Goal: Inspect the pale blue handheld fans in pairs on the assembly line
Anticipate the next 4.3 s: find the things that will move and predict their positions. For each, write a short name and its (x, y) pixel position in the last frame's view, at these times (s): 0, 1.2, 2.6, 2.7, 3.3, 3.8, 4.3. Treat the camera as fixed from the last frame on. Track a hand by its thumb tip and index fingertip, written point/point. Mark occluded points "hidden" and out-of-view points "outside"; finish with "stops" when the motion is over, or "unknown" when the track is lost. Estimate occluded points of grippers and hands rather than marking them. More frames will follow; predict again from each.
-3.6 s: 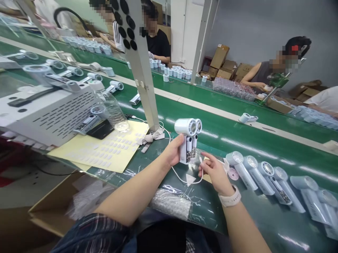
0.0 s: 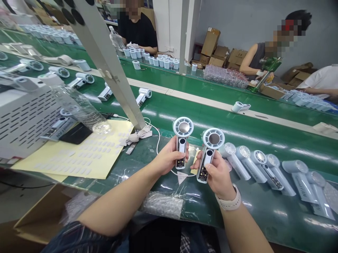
pale blue handheld fan: (182, 141) (185, 145) (184, 145) (185, 149) (190, 153) (187, 151) (187, 150)
pale blue handheld fan: (209, 153) (208, 154) (202, 154) (204, 156) (209, 162) (209, 155) (213, 156)
left hand: (187, 155)/(186, 141) (190, 153)/(186, 146) (181, 139)/(187, 143) (181, 143)/(188, 147) (183, 149)/(193, 148) (186, 158)/(194, 150) (186, 149)/(190, 142)
right hand: (205, 162)/(203, 154) (204, 159)/(202, 155) (205, 156)/(200, 150) (209, 157)/(201, 151) (220, 160)/(203, 156) (218, 153)/(205, 153) (220, 152)/(209, 152)

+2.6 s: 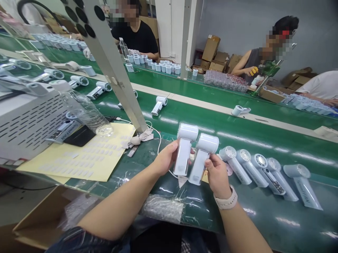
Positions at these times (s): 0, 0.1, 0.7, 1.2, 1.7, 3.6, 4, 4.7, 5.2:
pale blue handheld fan: (184, 148) (186, 152) (190, 157) (186, 155) (187, 154) (167, 157) (196, 155) (328, 198) (328, 198)
pale blue handheld fan: (202, 157) (204, 159) (209, 165) (209, 158) (213, 159) (255, 194) (202, 196) (296, 193) (221, 182)
pale blue handheld fan: (159, 105) (159, 105) (159, 105) (159, 105) (159, 105) (159, 105) (159, 105) (187, 108) (174, 109)
pale blue handheld fan: (143, 97) (143, 97) (143, 97) (143, 97) (143, 97) (143, 97) (143, 97) (143, 97) (162, 102)
left hand: (181, 142)/(188, 146) (182, 146)/(189, 150) (184, 152)/(193, 151) (186, 161)/(195, 153) (186, 152)/(190, 145) (172, 141)/(166, 129) (195, 162)/(191, 144) (186, 118)/(182, 112) (174, 116)/(164, 113)
right hand: (205, 159)/(200, 153) (209, 160)/(201, 154) (219, 162)/(203, 159) (218, 156)/(206, 155) (220, 155)/(209, 155) (250, 214)/(238, 172) (203, 231)/(198, 179) (290, 196)/(296, 177) (231, 201)/(224, 160)

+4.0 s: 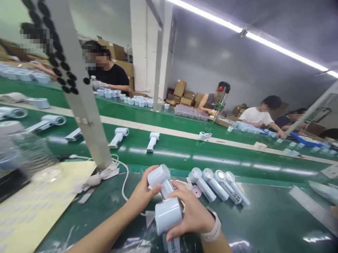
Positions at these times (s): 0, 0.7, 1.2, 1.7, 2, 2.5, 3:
pale blue handheld fan: (162, 181) (259, 193) stops
pale blue handheld fan: (169, 223) (245, 197) (185, 202) (185, 195) (189, 192) (192, 196) (182, 195)
pale blue handheld fan: (153, 141) (157, 139) (145, 141) (124, 186) (113, 191) stops
pale blue handheld fan: (119, 137) (119, 137) (131, 137) (115, 171) (109, 176) stops
left hand: (163, 189)/(159, 173) (157, 147)/(153, 142) (144, 147)/(134, 145) (115, 196)/(112, 185) (164, 183)/(169, 178) (167, 180)/(168, 184) (164, 174)/(166, 177)
right hand: outside/(166, 207) (241, 201)/(242, 183) (191, 215)/(189, 181) (188, 183)/(184, 185) (191, 181)/(188, 185) (206, 191)/(186, 190) (188, 179)/(176, 185)

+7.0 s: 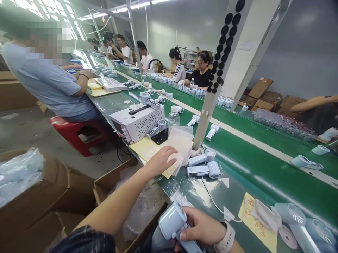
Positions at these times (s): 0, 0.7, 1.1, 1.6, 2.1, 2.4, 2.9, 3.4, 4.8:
pale blue handheld fan: (178, 228) (181, 231) (181, 230) (181, 231) (234, 231) (239, 237) (219, 224) (208, 218) hidden
bubble wrap bag: (178, 144) (176, 149) (177, 149) (184, 148) (174, 153) stops
bubble wrap bag: hidden (164, 177) (158, 173) (166, 168) (178, 188) (177, 186) (178, 189) (176, 192) hidden
left hand: (175, 157)/(178, 153) (178, 159)/(178, 157) (174, 156)/(173, 159) (182, 147)/(183, 148) (193, 212)/(193, 208) (196, 207)/(197, 206) (197, 205)/(196, 210) (200, 194)/(207, 189) (77, 220)/(95, 211)
right hand: (181, 243)/(171, 224) (182, 244)/(169, 226) (181, 247)/(168, 227) (182, 247)/(170, 228) (237, 228)/(224, 229) (232, 245)/(234, 225) (219, 248)/(220, 220) (209, 240)/(204, 216) outside/(211, 235)

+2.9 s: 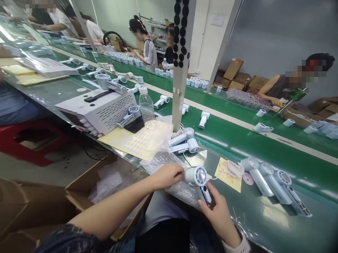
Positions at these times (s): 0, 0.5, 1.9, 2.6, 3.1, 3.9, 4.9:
pale blue handheld fan: (200, 183) (190, 181) hidden hidden hidden hidden hidden
pale blue handheld fan: (204, 119) (204, 119) (204, 119) (204, 119) (212, 116) (212, 139) (205, 133)
pale blue handheld fan: (185, 109) (185, 109) (185, 109) (185, 109) (185, 109) (204, 146) (196, 138)
left hand: (181, 175)/(180, 179) (182, 166)/(187, 161) (39, 215)/(64, 202) (211, 170)/(213, 167) (208, 157)/(210, 158) (204, 141)/(212, 151) (184, 130)/(200, 141)
right hand: (200, 199)/(200, 181) (192, 196)/(186, 181) (191, 200)/(190, 190) (225, 173)/(224, 169) (203, 121)/(205, 120) (226, 156)/(219, 156) (198, 165)/(199, 171)

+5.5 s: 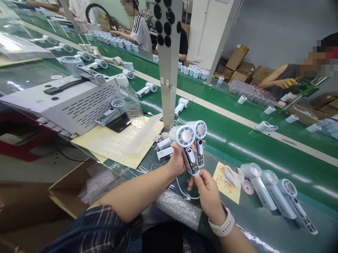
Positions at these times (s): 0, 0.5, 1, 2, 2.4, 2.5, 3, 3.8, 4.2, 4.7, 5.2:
pale blue handheld fan: (200, 142) (200, 143) (202, 144) (232, 162) (231, 162) (231, 163) (229, 165) (228, 166) (227, 165) (231, 164) (235, 166)
pale blue handheld fan: (187, 148) (183, 149) (186, 150) (201, 156) (201, 156) (200, 156) (198, 155) (200, 154) (199, 154) (205, 157) (208, 161)
left hand: (171, 144)/(194, 154) (168, 142)/(193, 154) (171, 144)/(195, 148) (209, 173)/(207, 164) (209, 172)/(210, 163) (208, 172)/(209, 162) (207, 165)/(204, 161) (209, 164)/(204, 155) (201, 153)/(200, 149) (204, 158)/(203, 151) (203, 164)/(205, 153)
right hand: (195, 175)/(192, 185) (200, 171)/(199, 182) (207, 171)/(201, 179) (221, 172)/(218, 165) (221, 172)/(218, 166) (220, 172)/(217, 166) (221, 171)/(216, 169) (221, 170)/(217, 167) (223, 167)/(217, 166) (228, 167)/(221, 166) (236, 169)/(222, 173)

